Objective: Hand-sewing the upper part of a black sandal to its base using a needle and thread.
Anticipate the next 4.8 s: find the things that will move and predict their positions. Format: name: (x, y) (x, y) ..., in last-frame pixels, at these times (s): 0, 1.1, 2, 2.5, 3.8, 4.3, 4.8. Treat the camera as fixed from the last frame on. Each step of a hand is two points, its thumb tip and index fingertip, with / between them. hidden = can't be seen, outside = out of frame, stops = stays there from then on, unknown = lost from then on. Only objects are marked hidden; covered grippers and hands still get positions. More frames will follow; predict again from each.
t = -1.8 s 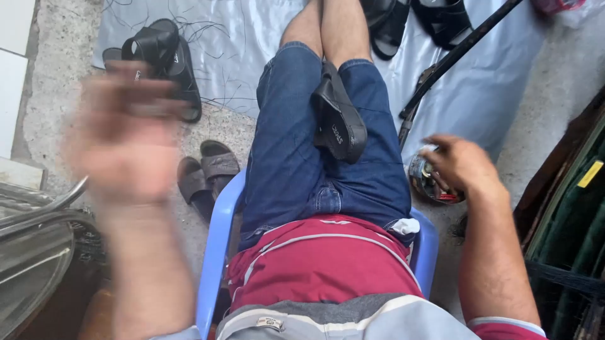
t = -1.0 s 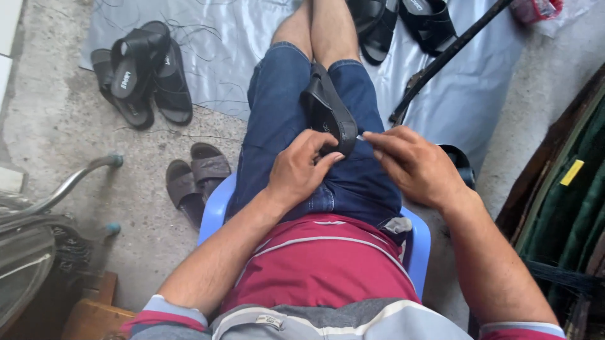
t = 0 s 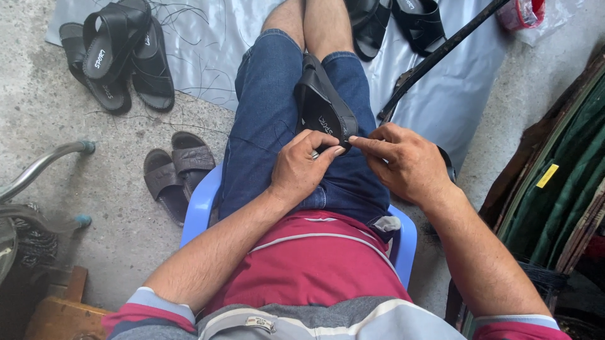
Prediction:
black slide sandal: (326, 104) (334, 88) (333, 93) (330, 94) (326, 100) (325, 99) (326, 105)
brass-handled sewing awl: (350, 142) (364, 133) (378, 141) (385, 145) (335, 141) (337, 142) (384, 143)
black sewing thread: (274, 132) (274, 132) (322, 143) (349, 149) (318, 149) (327, 145) (339, 139)
left hand: (337, 149)/(336, 144) (354, 138)/(357, 135) (348, 133)/(365, 126) (333, 150)/(343, 108) (301, 157)/(311, 138) (329, 150)/(337, 116) (315, 131)/(322, 111)
right hand: (368, 152)/(353, 140) (378, 145)/(366, 135) (386, 170)/(368, 141) (359, 147)/(360, 143) (340, 148)/(337, 139) (342, 148)/(338, 138) (361, 144)/(359, 135)

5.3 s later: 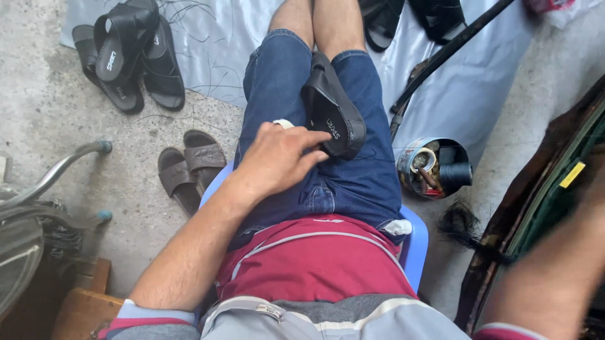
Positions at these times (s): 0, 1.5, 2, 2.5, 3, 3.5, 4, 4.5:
black slide sandal: (334, 109) (337, 87) (335, 84) (333, 93) (336, 93) (336, 93) (339, 91) (337, 84)
brass-handled sewing awl: hidden (402, 140) (418, 113) (362, 138) (366, 138) (374, 138) stops
black sewing thread: (378, 162) (366, 132) (327, 100) (279, 59) (279, 59) (279, 59) (284, 50) (283, 56)
left hand: (323, 154)/(330, 137) (342, 126)/(348, 122) (163, 65)/(154, 60) (350, 147)/(347, 139) (354, 148)/(353, 141) (362, 144)/(365, 143) (326, 143)/(323, 145) (353, 143)/(375, 126)
right hand: (402, 154)/(406, 126) (377, 145)/(375, 142) (424, 118)/(407, 95) (386, 149)/(364, 135) (389, 150)/(366, 135) (394, 147)/(378, 137) (389, 145)/(374, 135) (383, 149)/(373, 138)

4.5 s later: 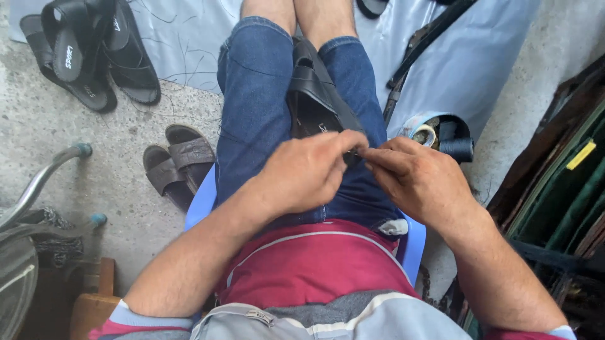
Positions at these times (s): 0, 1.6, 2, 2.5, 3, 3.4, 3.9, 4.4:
brass-handled sewing awl: (361, 153) hidden (390, 153) (391, 149) (389, 135) (351, 150) (355, 152) (358, 151)
black sewing thread: (251, 80) (376, 161) (355, 156) (354, 153) (253, 63) stops
left hand: (341, 162)/(364, 142) (313, 159)/(320, 152) (313, 179)/(322, 182) (332, 149)/(339, 137) (205, 98)/(208, 92) (335, 168)/(336, 147) (346, 163)/(343, 159) (350, 159)/(352, 156)
right hand: (374, 166)/(363, 153) (572, 101)/(568, 113) (362, 156)/(364, 153) (363, 157)/(364, 155) (394, 152)/(372, 130) (381, 164)/(354, 151) (381, 163)/(359, 148) (376, 158)/(363, 150)

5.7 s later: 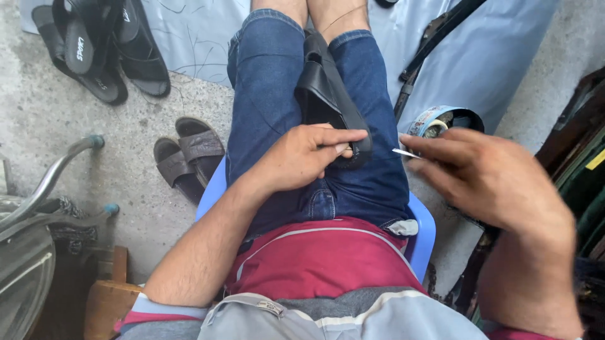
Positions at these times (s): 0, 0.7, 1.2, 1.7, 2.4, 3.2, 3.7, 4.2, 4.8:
black slide sandal: (332, 102) (320, 105) (330, 106) (330, 106) (332, 98) (336, 88) (332, 86) (334, 97) (329, 93)
brass-handled sewing awl: (408, 154) (393, 158) (400, 156) (406, 154) (409, 141) (379, 174) (389, 142) (444, 124) (356, 164)
black sewing thread: (265, 118) (256, 116) (413, 127) (382, 165) (371, 147) (328, 147) hidden hidden (261, 165)
left hand: (345, 148)/(367, 135) (327, 180)/(335, 121) (232, 124)/(232, 104) (322, 164)/(327, 140) (340, 157)/(341, 132) (350, 190)/(335, 129) (357, 169)/(332, 104) (240, 143)/(248, 127) (345, 189)/(343, 167)
right hand: (415, 175)/(404, 141) (375, 166)/(364, 168) outside (379, 157)/(376, 132) (380, 151)/(378, 146) (351, 180)/(360, 124) (364, 160)/(366, 107) (428, 131)/(418, 96) (379, 178)/(361, 163)

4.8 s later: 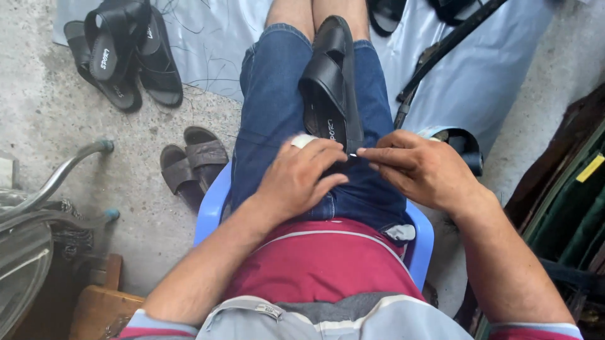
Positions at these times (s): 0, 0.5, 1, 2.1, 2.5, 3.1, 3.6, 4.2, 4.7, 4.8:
brass-handled sewing awl: (355, 155) (354, 155) (355, 156) (350, 153) (357, 158) (391, 162) (384, 161) (359, 153) (466, 141) (393, 164)
black sewing thread: (265, 146) (265, 146) (265, 146) hidden hidden hidden hidden hidden hidden (368, 157)
left hand: (344, 179)/(343, 158) (343, 164)/(342, 156) (348, 163)/(349, 161) (326, 169)/(326, 168) (346, 155)/(356, 146) (336, 155)/(358, 141) (338, 169)/(351, 139) (320, 154)/(320, 128) (312, 161)/(318, 154) (310, 162)/(316, 155)
right hand: (377, 168)/(360, 154) (376, 161)/(360, 155) (377, 167)/(358, 156) (368, 165)/(357, 159) (366, 167)/(357, 159) (393, 172)/(384, 143) (364, 162)/(362, 164) (344, 157)/(343, 150) (485, 132)/(474, 111) (374, 162)/(374, 138)

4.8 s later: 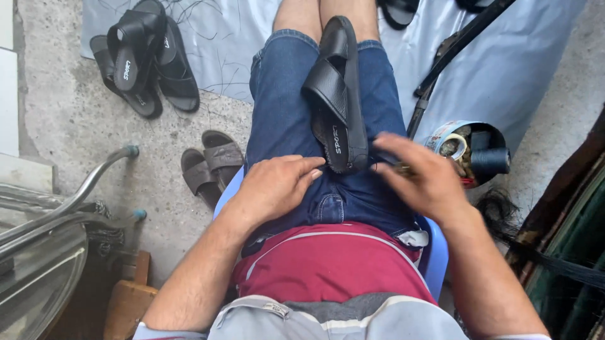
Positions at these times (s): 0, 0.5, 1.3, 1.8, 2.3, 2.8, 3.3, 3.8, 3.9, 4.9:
brass-handled sewing awl: (403, 169) (402, 164) (401, 166) (358, 158) (355, 157) (358, 160) (345, 169) (352, 166) (346, 170) (385, 174)
black sewing thread: (376, 162) (368, 167) hidden hidden (273, 160) (273, 160) hidden hidden hidden (354, 178)
left hand: (317, 170)/(323, 162) (312, 195)/(328, 201) (357, 182)/(358, 158) (308, 160)/(318, 145) (349, 170)/(348, 164) (349, 169)/(351, 166) (335, 175)/(337, 173) (341, 183)/(350, 177) (328, 172)/(335, 156) (335, 183)/(351, 153)
right hand: (384, 167)/(383, 143) (374, 167)/(372, 161) (377, 174)/(371, 164) (384, 167)/(360, 158) (381, 164)/(360, 156) (380, 170)/(363, 159) (361, 183)/(347, 172) (361, 180)/(351, 172) (360, 179)/(351, 171) (360, 180)/(362, 177)

